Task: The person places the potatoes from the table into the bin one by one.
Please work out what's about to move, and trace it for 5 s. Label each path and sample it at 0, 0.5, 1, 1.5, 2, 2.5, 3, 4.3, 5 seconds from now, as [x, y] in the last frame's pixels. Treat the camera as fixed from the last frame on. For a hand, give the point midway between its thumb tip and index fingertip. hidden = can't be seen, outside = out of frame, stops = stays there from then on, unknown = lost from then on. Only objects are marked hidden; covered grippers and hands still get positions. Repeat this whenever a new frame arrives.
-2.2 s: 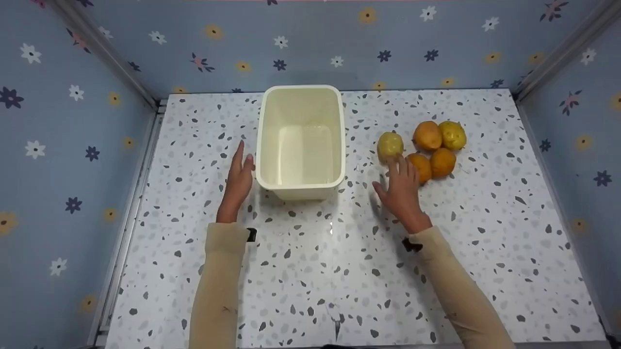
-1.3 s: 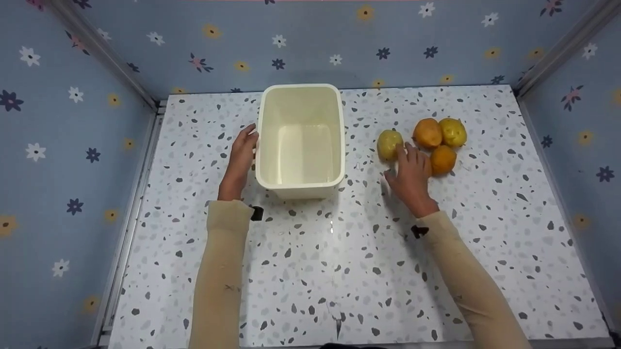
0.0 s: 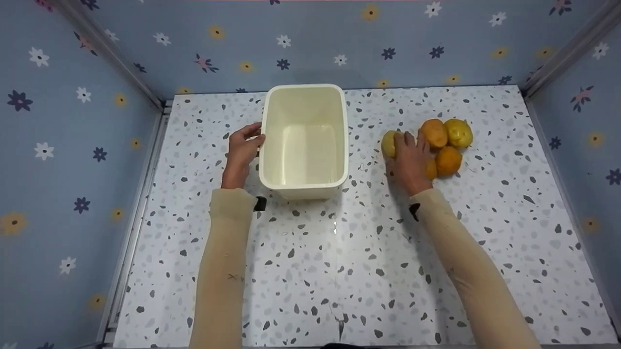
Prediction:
yellow-green potato: [392, 144] [393, 144] [392, 145] [392, 145] [388, 146] [387, 129] [378, 114] [326, 108] [302, 109]
right hand: [384, 140] [383, 140] [382, 140] [383, 140] [377, 139] [378, 127] [370, 112] [321, 107] [299, 108]

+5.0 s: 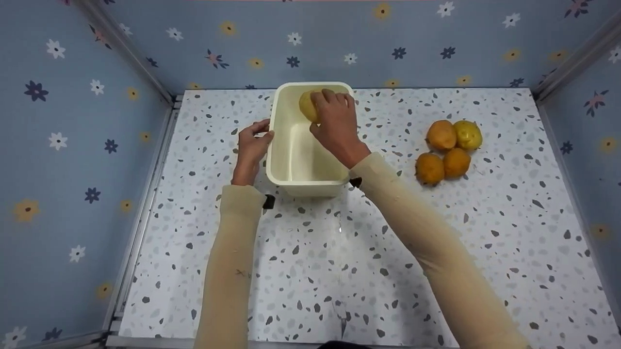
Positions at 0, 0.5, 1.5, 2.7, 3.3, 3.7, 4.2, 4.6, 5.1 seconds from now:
yellow-green potato: [311, 106] [316, 101] [305, 99] [303, 118] [302, 124] [299, 126] [315, 128] [328, 130] [328, 130]
right hand: [308, 105] [310, 101] [300, 97] [299, 118] [297, 124] [294, 123] [296, 125] [297, 128] [298, 117]

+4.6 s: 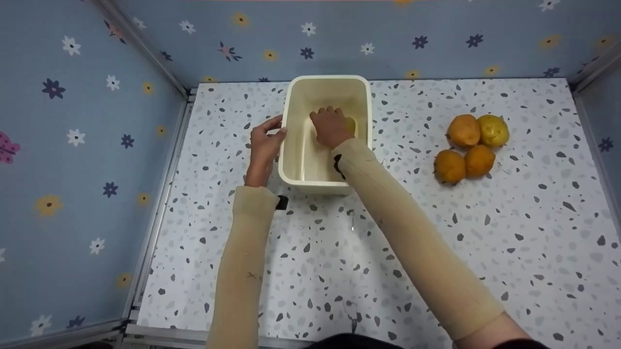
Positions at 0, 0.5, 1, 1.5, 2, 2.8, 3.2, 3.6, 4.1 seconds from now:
right hand: [310, 123] [311, 112] [328, 82] [357, 71] [390, 84] [422, 114] [432, 132] [436, 147] [433, 158]

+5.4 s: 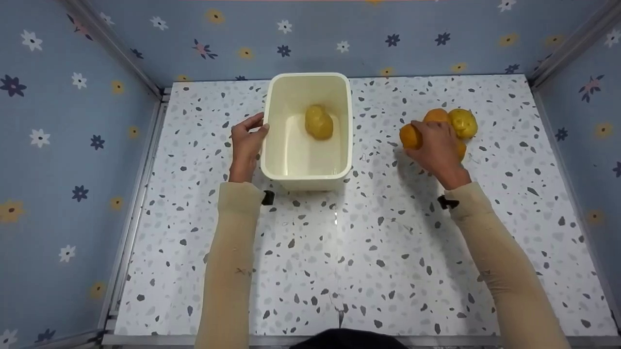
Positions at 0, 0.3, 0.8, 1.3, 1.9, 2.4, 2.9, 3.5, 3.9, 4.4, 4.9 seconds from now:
orange-brown potato: [411, 138] [401, 126] [386, 111] [370, 100] [351, 85] [336, 78] [324, 79] [311, 80] [302, 86] [300, 91] [303, 100]
right hand: [401, 133] [390, 122] [374, 106] [360, 96] [340, 80] [325, 74] [313, 74] [301, 77] [292, 82] [292, 88] [294, 97]

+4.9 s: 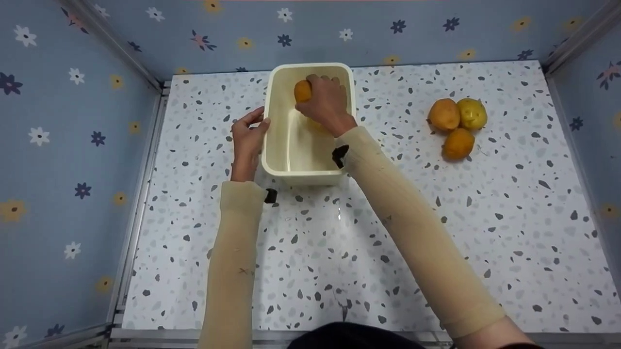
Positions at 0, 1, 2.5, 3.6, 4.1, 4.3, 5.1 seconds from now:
orange-brown potato: [304, 93] [301, 105] [297, 133] stops
right hand: [295, 89] [294, 103] [293, 98] [347, 66] [387, 83] [401, 89] [435, 114]

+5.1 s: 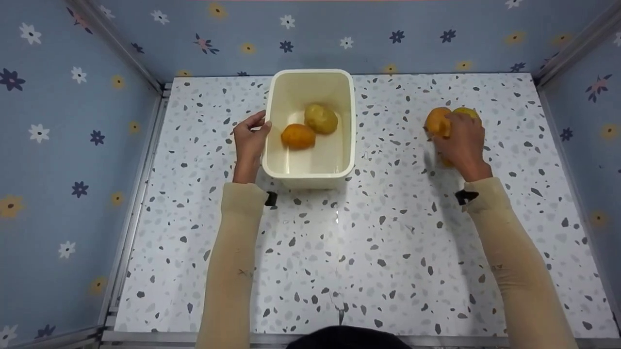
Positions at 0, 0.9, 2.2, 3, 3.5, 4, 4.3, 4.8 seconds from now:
orange-brown potato: [448, 159] [449, 152] [448, 149] [425, 122] [403, 110] [387, 102] [380, 99] [370, 97]
right hand: [432, 121] [439, 145] [439, 143] [417, 117] [396, 106] [379, 98] [373, 96] [363, 95]

